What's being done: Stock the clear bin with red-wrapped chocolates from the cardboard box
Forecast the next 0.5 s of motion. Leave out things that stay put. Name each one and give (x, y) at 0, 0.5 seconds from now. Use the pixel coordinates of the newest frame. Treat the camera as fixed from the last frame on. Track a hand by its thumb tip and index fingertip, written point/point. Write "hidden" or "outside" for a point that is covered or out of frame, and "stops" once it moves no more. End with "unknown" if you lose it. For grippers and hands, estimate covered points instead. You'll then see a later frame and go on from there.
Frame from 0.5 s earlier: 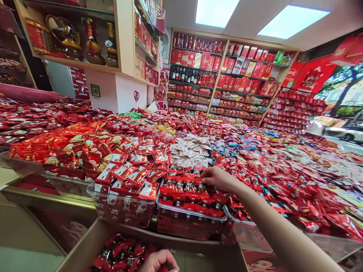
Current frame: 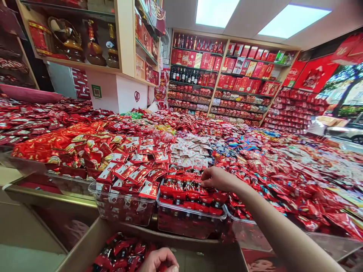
right hand: (203, 183)/(204, 182) outside/(174, 260)

